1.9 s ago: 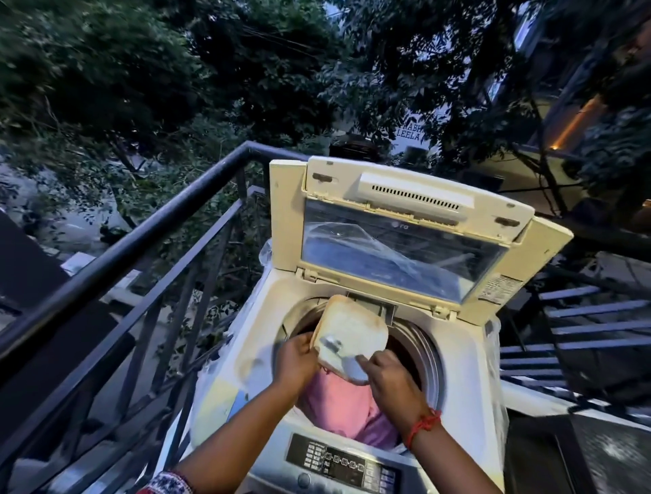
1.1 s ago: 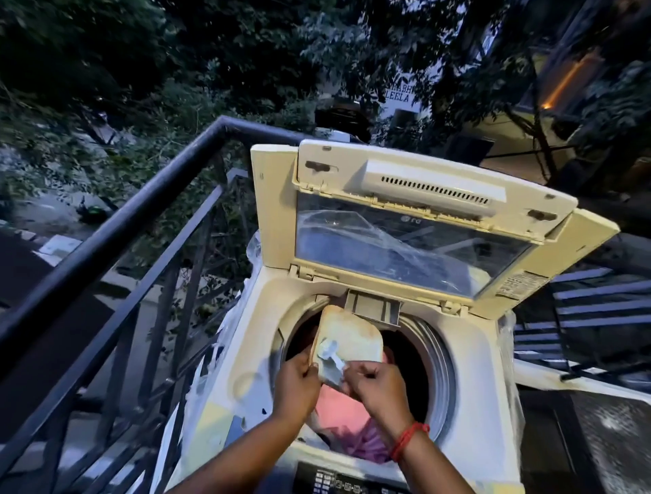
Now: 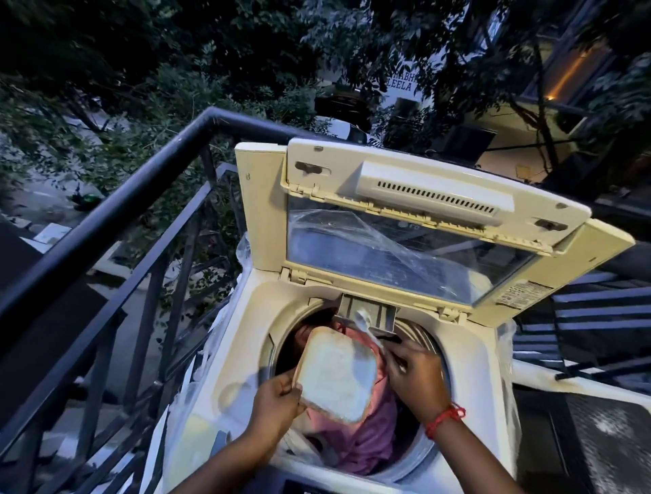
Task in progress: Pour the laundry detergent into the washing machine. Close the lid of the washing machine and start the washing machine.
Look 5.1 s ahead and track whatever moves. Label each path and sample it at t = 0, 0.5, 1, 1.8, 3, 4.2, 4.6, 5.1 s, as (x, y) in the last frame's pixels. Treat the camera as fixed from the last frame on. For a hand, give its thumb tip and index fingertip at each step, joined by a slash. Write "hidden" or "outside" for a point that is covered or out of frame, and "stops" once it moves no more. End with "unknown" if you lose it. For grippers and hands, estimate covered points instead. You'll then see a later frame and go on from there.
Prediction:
square cream detergent container: (337, 375) (435, 402) outside (633, 486) (617, 457) stops
metal spoon: (372, 335) (419, 414) outside (626, 493) (609, 463) stops
left hand: (298, 390)/(306, 375) (389, 415)/(399, 415) (606, 489)/(623, 484) (601, 461)/(603, 461) (582, 427)/(615, 399) (336, 364)/(350, 332) (335, 346)/(348, 316) (340, 336)/(353, 307)
right hand: (389, 356)/(383, 346) (439, 450)/(440, 443) outside outside (620, 458)/(633, 442) (359, 370)/(371, 332) (359, 356)/(372, 320) (360, 347)/(372, 311)

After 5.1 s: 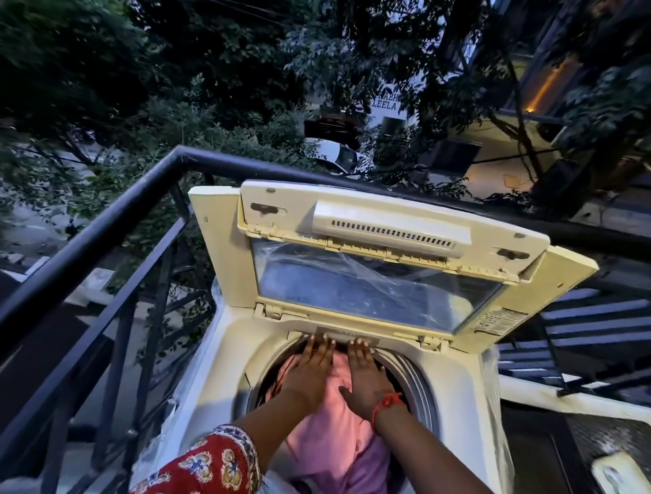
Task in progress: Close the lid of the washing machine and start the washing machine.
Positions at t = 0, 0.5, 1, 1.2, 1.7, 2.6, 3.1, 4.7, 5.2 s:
grey detergent drawer: (344, 335) (344, 349) (344, 349) (344, 349) (344, 349) hidden hidden hidden hidden
folding washing machine lid with window: (372, 270) (372, 270) (373, 258) (374, 263) (373, 283) (346, 364) (341, 399) (336, 437) (336, 437)
left hand: (319, 372)/(331, 339) (351, 315)/(348, 313) (360, 233)/(341, 183) (361, 248)/(337, 206) (350, 270)/(316, 270) outside/(296, 457) outside outside outside
right hand: (340, 383)/(352, 342) (390, 276)/(388, 266) (439, 228)/(429, 218) (434, 242)/(428, 227) (435, 302)/(433, 278) outside/(376, 482) outside outside outside

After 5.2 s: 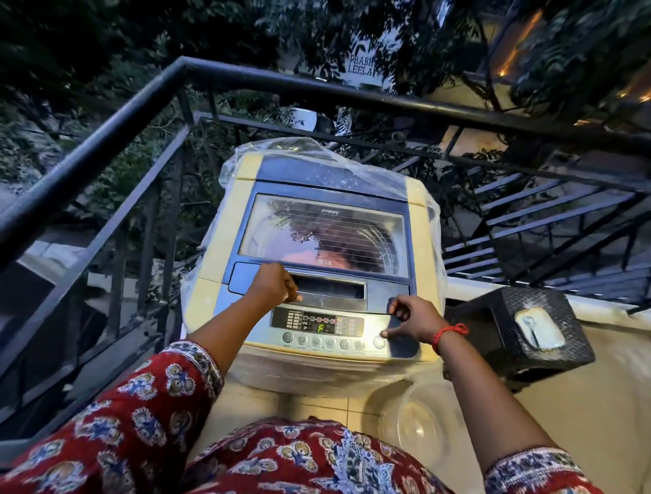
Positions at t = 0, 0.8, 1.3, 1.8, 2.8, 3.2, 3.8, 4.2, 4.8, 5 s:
left hand: (296, 301)/(294, 297) (300, 299)/(293, 291) (310, 275)/(318, 293) (308, 278)/(319, 301) (306, 283)/(315, 302) (305, 283)/(315, 302) (302, 283)/(314, 303) stops
right hand: (381, 339)/(392, 318) (374, 345)/(389, 320) (358, 288)/(345, 307) (341, 288)/(325, 304) stops

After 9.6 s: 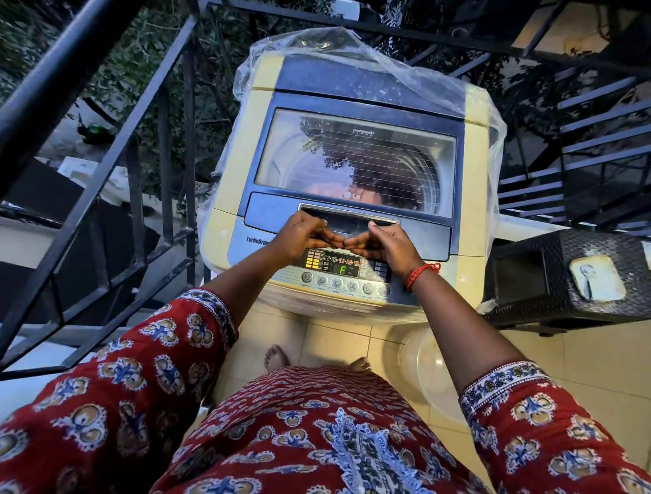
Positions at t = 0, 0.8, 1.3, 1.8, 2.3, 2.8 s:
right hand: (366, 224)/(348, 242) (366, 223)/(348, 242) (366, 224)/(348, 243) (366, 225)/(349, 243) (365, 224)/(348, 245) (364, 209)/(359, 241)

